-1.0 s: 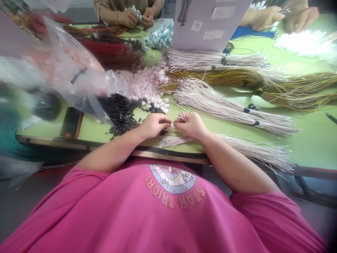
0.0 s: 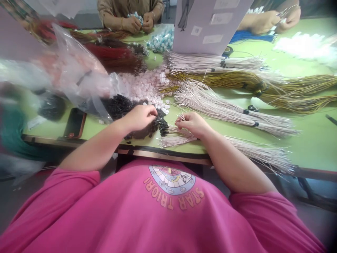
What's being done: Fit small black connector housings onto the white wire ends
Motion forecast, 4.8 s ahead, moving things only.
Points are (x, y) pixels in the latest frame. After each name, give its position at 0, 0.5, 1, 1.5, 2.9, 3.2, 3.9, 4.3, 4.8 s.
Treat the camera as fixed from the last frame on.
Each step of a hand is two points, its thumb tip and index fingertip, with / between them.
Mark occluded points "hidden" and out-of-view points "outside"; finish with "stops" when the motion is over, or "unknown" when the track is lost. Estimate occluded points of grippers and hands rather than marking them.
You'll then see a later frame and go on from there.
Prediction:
small black connector housing: (156, 115) (169, 122) (170, 125) (170, 125) hidden hidden hidden hidden hidden
small black connector housing: hidden hidden hidden hidden (152, 112) (170, 123) (171, 124) (173, 125) hidden
left hand: (155, 117)/(157, 116) (168, 124)/(169, 121) (169, 126)/(171, 126) (169, 126)/(171, 126) (150, 113)/(153, 113) (170, 126)/(171, 123) (170, 127)/(171, 124) (170, 127)/(172, 125) (154, 114)/(156, 112)

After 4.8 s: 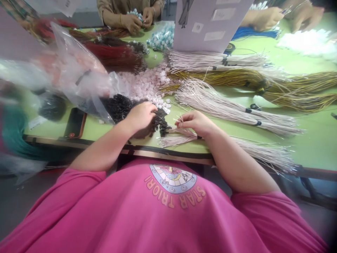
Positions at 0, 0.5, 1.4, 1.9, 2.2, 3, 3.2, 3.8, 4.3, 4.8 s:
small black connector housing: hidden (148, 106) (168, 118) (166, 122) hidden hidden hidden hidden hidden hidden
small black connector housing: hidden hidden hidden hidden (145, 103) (169, 119) (169, 120) (172, 123) (172, 124) hidden
left hand: (154, 114)/(156, 112) (147, 109)/(150, 107) (169, 119)/(169, 118) (165, 123)/(166, 121) (144, 104)/(144, 103) (170, 121)/(170, 121) (169, 122)/(170, 120) (172, 125)/(171, 122) (173, 125)/(172, 124) (144, 105)/(142, 105)

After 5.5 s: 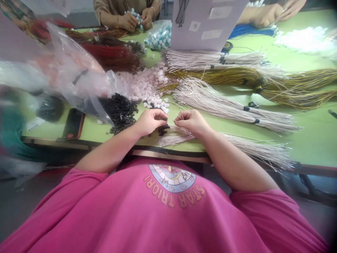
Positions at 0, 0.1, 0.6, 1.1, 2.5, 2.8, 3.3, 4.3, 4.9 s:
small black connector housing: hidden hidden hidden hidden (146, 109) (164, 117) (168, 118) hidden hidden
left hand: (169, 124)/(167, 120) (170, 124)/(167, 120) (170, 125)/(168, 122) (172, 128)/(170, 124) (146, 112)/(148, 109) (167, 116)/(166, 120) (169, 119)/(168, 118) (152, 115)/(156, 112) (149, 117)/(151, 113)

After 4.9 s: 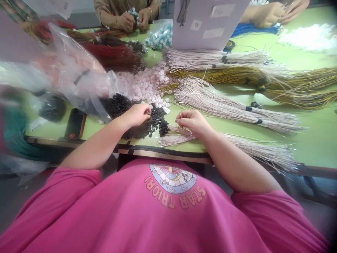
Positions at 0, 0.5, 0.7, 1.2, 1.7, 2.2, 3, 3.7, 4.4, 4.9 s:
small black connector housing: (150, 113) (167, 115) (168, 116) (171, 122) hidden hidden hidden hidden hidden hidden
left hand: (150, 117)/(152, 113) (169, 116)/(169, 117) (169, 115)/(169, 116) (173, 122)/(172, 122) (138, 113)/(140, 111) (167, 122)/(168, 120) (170, 122)/(171, 120) (171, 125)/(173, 122) (171, 126)/(173, 124) (139, 110)/(139, 110)

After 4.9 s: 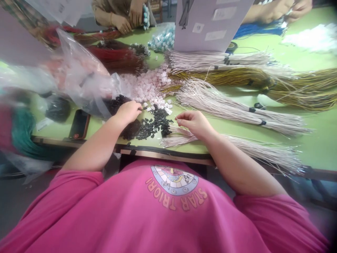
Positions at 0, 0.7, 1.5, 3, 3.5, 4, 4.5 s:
bundle of white wires: (239, 144) (239, 144) (239, 144) (233, 142) (244, 146) (250, 148) (244, 144)
small black connector housing: (142, 109) (171, 121) (173, 123) hidden hidden hidden hidden
small black connector housing: hidden hidden hidden hidden hidden (164, 116) (174, 119)
left hand: (141, 112)/(142, 111) (171, 123)/(170, 120) (173, 125)/(172, 122) (176, 113)/(176, 114) (160, 116)/(161, 116) (162, 121)/(164, 119) (172, 119)/(175, 118)
right hand: (177, 123)/(176, 121) (179, 125)/(178, 127) (179, 124)/(177, 128) (182, 146)/(180, 145) (185, 118)/(185, 119) (187, 128)/(186, 127) (183, 125)/(185, 127)

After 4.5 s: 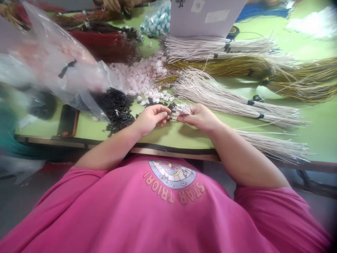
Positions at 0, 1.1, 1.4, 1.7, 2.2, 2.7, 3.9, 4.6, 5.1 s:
bundle of white wires: (242, 139) (240, 138) stops
small black connector housing: hidden hidden hidden hidden (148, 107) (170, 115) (170, 118) (165, 122) hidden
left hand: (168, 114)/(170, 113) (173, 119)/(172, 118) (171, 122)/(172, 121) (141, 106)/(143, 104) (148, 110)/(148, 107) (169, 118)/(169, 115) (171, 121)/(170, 117) (163, 124)/(165, 123) (150, 100)/(150, 98)

